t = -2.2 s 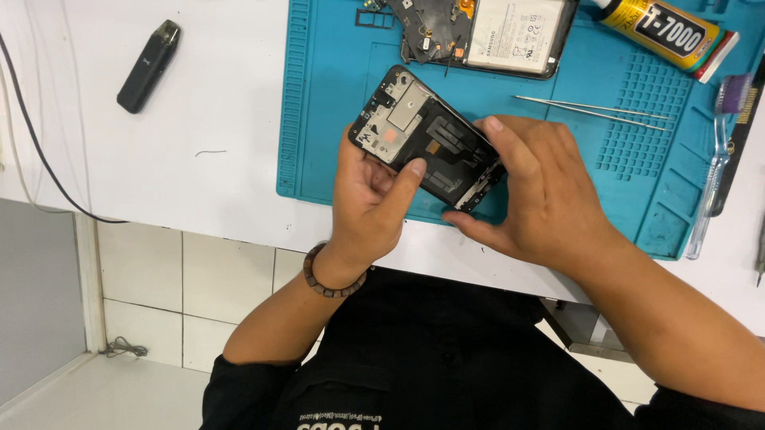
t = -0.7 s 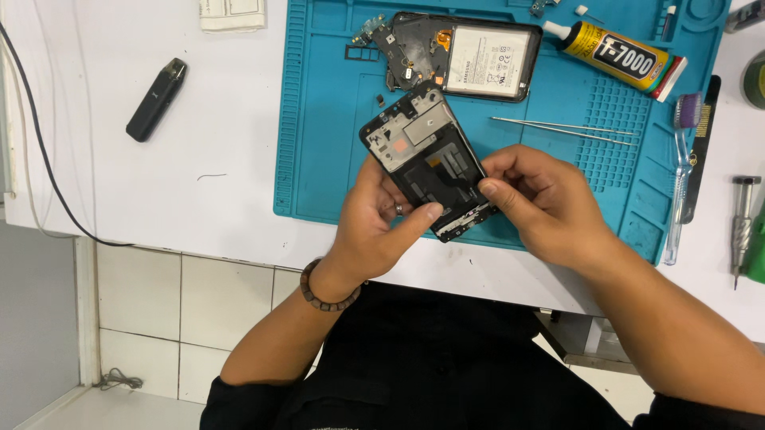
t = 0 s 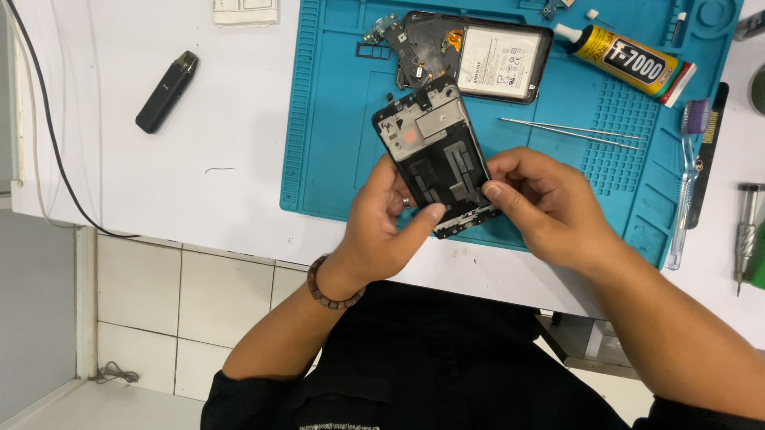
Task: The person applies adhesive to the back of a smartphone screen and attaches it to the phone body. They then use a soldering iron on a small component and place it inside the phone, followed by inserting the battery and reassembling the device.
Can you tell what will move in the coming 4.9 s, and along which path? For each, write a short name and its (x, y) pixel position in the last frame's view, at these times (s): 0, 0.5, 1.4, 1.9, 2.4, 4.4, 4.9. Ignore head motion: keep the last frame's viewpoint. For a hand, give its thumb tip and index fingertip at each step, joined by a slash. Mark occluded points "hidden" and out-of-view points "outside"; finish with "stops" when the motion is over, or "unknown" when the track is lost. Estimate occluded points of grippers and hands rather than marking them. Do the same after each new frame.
black phone screen frame: (436, 156) (444, 184) (450, 175) stops
yellow T-7000 glue tube: (631, 61) (631, 61) (631, 61) (649, 26) (491, 98) (468, 120) (468, 120)
white glue tube cap: (567, 32) (567, 32) (567, 32) outside (375, 70) hidden hidden
left hand: (442, 201)/(433, 154) (395, 188)/(383, 137) (396, 186)/(382, 138) (410, 59)/(411, 3) (373, 81)/(390, 59) (333, 46)/(330, 73) (334, 47)/(333, 76)
right hand: (487, 184)/(478, 179) (473, 203)/(478, 154) (467, 232)/(477, 144) (625, 42)/outside (553, 184)/(523, 39) (435, 124)/(435, 113) (434, 123)/(434, 113)

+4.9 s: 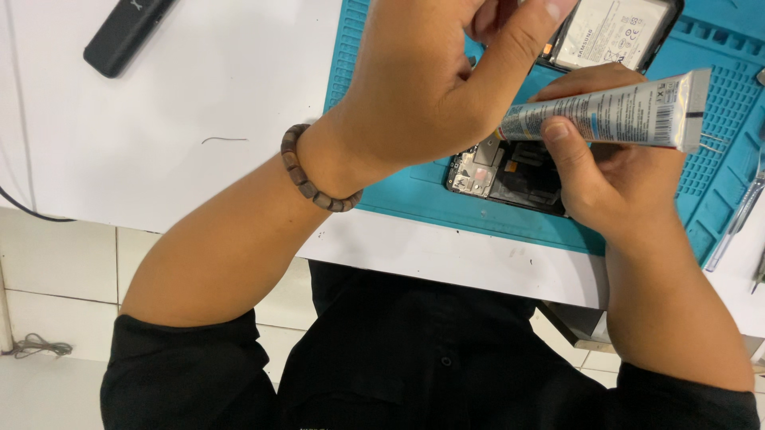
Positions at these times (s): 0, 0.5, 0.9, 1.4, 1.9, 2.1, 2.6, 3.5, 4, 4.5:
yellow T-7000 glue tube: (598, 116) (600, 116) (600, 116) (597, 118) outside (762, 63) outside outside (743, 22) (718, 26)
white glue tube cap: hidden hidden outside (557, 4) (608, 43) (620, 74) (622, 81) outside hidden hidden
left hand: (551, 2)/(497, 44) (552, 10)/(506, 46) (566, 12)/(516, 42) (572, 17)/(527, 37) (603, 57)/(603, 52) (612, 86)/(616, 82) (616, 96)/(614, 96) (591, 33)/outside (557, 0)/outside outside/(567, 13)
right hand: (553, 115)/(548, 99) (555, 116)/(552, 101) (552, 118)/(549, 99) (549, 121)/(547, 102) (744, 69)/(734, 32) (744, 82)/(704, 45) (745, 86)/(702, 49) outside (692, 69)/outside (675, 76)/(749, 45)

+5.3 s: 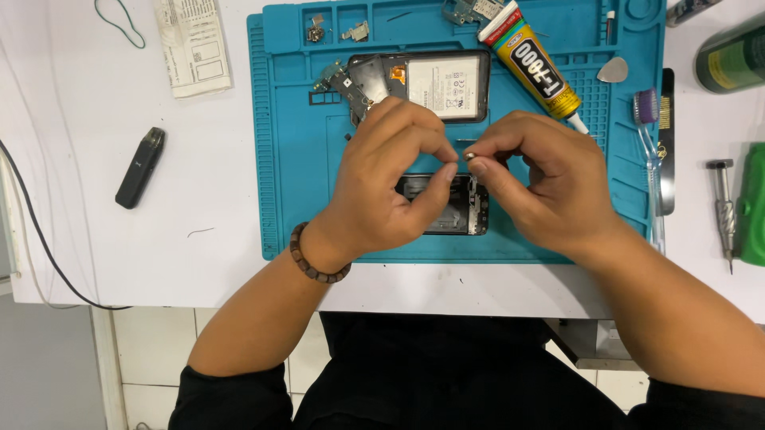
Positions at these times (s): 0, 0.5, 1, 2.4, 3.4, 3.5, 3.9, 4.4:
tiny round metal phone component: (470, 156) (461, 167) (461, 165) (461, 204) (452, 173) (454, 174) (471, 190) (445, 157)
green-handled soldering tool: (753, 205) (753, 205) (753, 205) (753, 205) (753, 205) (753, 205) (753, 205) (750, 172)
left hand: (455, 163)/(451, 159) (451, 167)/(443, 172) (449, 167)/(444, 173) (440, 208)/(442, 196) (441, 172)/(432, 178) (444, 172)/(434, 180) (465, 183)/(455, 187) (437, 160)/(434, 175)
right hand: (472, 158)/(475, 159) (462, 167)/(468, 164) (466, 169)/(470, 167) (469, 205)/(474, 196) (460, 180)/(456, 169) (457, 178)/(456, 171) (484, 181)/(473, 183) outside

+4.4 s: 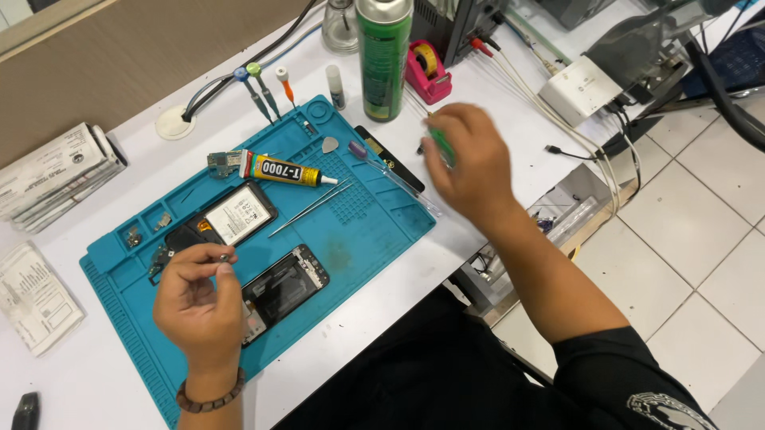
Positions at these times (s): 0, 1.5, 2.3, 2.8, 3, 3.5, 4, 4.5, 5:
tiny round metal phone component: (225, 258) (338, 292) (340, 293) (340, 301) (334, 298) (337, 299) stops
green-handled soldering tool: (443, 146) (444, 288) (441, 285) (439, 279) (445, 280) (434, 289) (434, 299) (435, 303) (438, 305)
left hand: (223, 263)/(224, 273) (340, 298)/(335, 307) (338, 302)/(337, 310) (339, 307)/(337, 314) (334, 307)/(333, 315) (337, 306)/(335, 313) stops
right hand: (422, 142)/(424, 125) (431, 315)/(416, 288) (422, 311)/(412, 280) (422, 301)/(415, 273) (428, 306)/(419, 277) (423, 309)/(411, 279) (432, 319)/(419, 288) (436, 321)/(423, 293) (438, 320)/(426, 291)

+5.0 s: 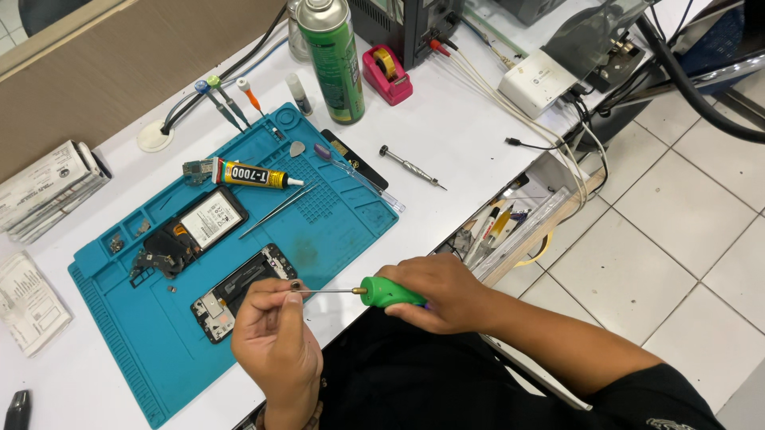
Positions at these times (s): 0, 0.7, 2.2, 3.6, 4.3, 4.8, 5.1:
tiny round metal phone component: (295, 285) (304, 289) hidden (216, 248) (215, 253) stops
green-handled soldering tool: (396, 294) (402, 270) (455, 156) stops
left hand: (292, 292)/(291, 298) (300, 295)/(298, 299) (245, 272)/(250, 277) (212, 254)/(219, 258) (213, 259)/(216, 263) stops
right hand: (386, 305)/(377, 278) (391, 284)/(383, 257) (319, 220)/(301, 189) (220, 251)/(220, 246) (218, 256)/(216, 250) (215, 258)/(214, 255) (215, 253)/(210, 249)

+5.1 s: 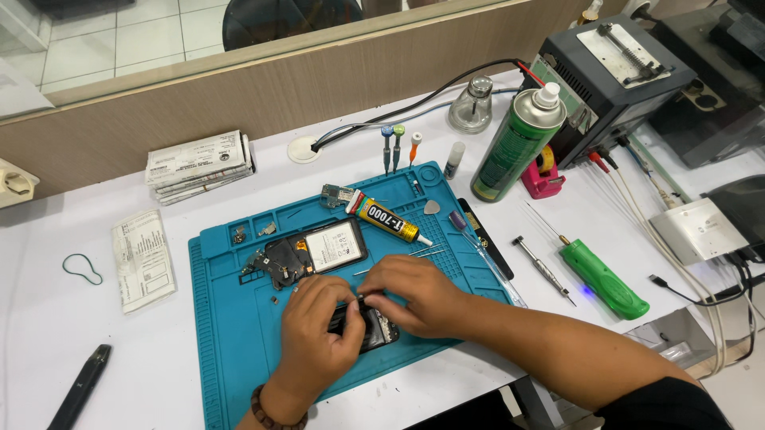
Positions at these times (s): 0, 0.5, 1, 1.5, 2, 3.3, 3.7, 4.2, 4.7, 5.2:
right hand: (366, 298)/(360, 291) (473, 203)/(419, 226) (363, 301)/(359, 295) (363, 299)/(364, 295) stops

